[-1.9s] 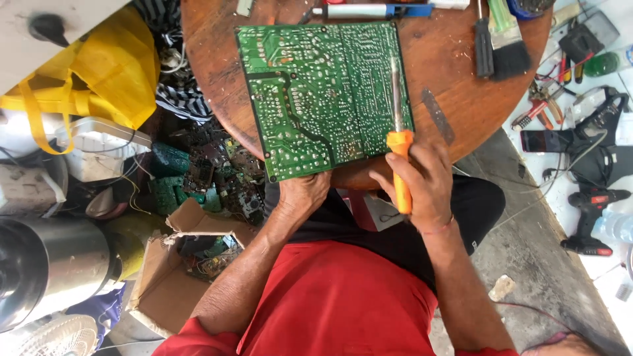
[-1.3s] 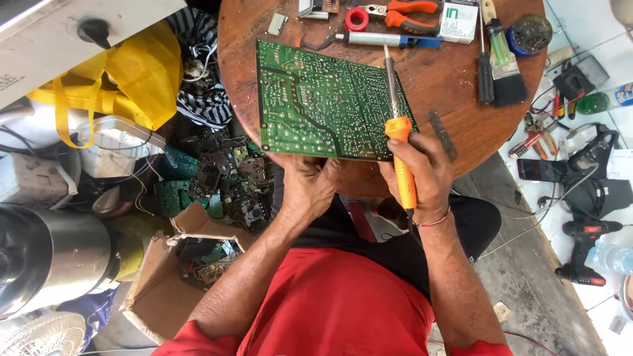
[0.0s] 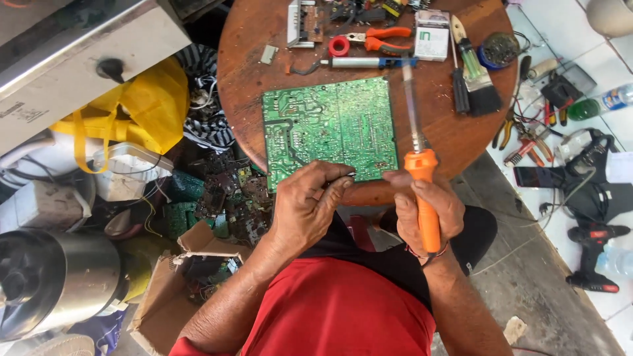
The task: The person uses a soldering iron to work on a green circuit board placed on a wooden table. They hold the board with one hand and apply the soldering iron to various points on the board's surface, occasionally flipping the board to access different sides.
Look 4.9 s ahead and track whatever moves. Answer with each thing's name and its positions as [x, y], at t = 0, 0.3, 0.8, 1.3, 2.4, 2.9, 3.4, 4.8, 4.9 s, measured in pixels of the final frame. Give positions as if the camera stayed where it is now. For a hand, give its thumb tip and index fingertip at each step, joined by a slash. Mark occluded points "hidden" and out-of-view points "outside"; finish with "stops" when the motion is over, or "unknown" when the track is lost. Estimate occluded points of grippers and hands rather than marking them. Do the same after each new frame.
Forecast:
green circuit board with tan component side: [329, 132] [329, 132] [329, 132] [329, 132] [329, 132] [329, 132] [329, 132] [346, 100] [349, 99]
orange-handled soldering iron: [420, 162] [408, 166] [395, 173] [406, 161] [473, 167] [449, 202] [448, 199] [476, 58] [476, 57]
small black electronic component: [351, 174] [372, 192] [370, 198] [378, 192] [365, 168] hidden hidden hidden hidden
left hand: [356, 182]/[354, 168] [370, 194]/[368, 186] [363, 199]/[365, 195] [368, 196]/[372, 183] [363, 170]/[364, 164] [340, 34]/[346, 37] unknown
right hand: [394, 192]/[406, 181] [380, 195]/[395, 192] [375, 199]/[383, 198] [392, 194]/[407, 181] [439, 194]/[461, 184] [428, 227]/[440, 215] [425, 220]/[438, 213] [446, 97]/[476, 83] [446, 97]/[476, 82]

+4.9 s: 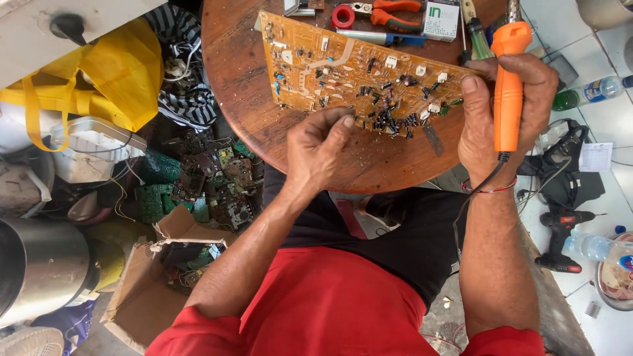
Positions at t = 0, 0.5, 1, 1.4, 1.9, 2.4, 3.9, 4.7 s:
green circuit board with tan component side: [361, 79] [357, 82] [357, 82] [358, 81] [356, 81] [352, 91] [354, 103] [347, 110]
orange-handled soldering iron: [511, 39] [510, 47] [510, 49] [510, 51] [508, 54] [501, 67] [496, 81] [485, 97]
left hand: [347, 121]/[351, 113] [353, 99]/[362, 103] [364, 96]/[367, 103] [365, 97]/[362, 108] [360, 96]/[360, 104] [361, 105]/[354, 118] [393, 131]/[386, 112] [386, 133]/[374, 130]
right hand: [472, 81]/[508, 66] [471, 89]/[507, 75] [470, 90]/[506, 76] [468, 92]/[503, 78] [467, 96]/[499, 80] [461, 106]/[492, 95] [459, 120]/[493, 110] [444, 131]/[477, 125]

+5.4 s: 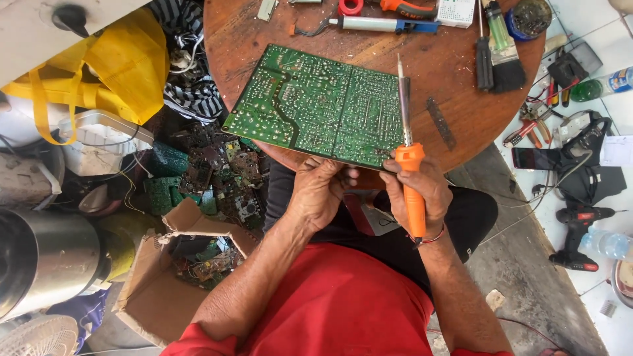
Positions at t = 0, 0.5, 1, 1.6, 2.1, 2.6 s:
green circuit board with tan component side: [321, 107] [326, 106] [330, 104] [325, 93] stops
orange-handled soldering iron: [408, 154] [392, 167] [397, 169] [405, 203] [388, 194] [383, 192]
left hand: [341, 156]/[339, 162] [335, 163]/[336, 163] [336, 162]/[344, 163] [319, 148]/[324, 156] [318, 147]/[324, 161] [317, 148]/[321, 163]
right hand: [381, 174]/[399, 176] [368, 186]/[384, 186] [369, 197]/[388, 188] [407, 231]/[415, 216] [397, 219]/[403, 202] [392, 213]/[396, 199]

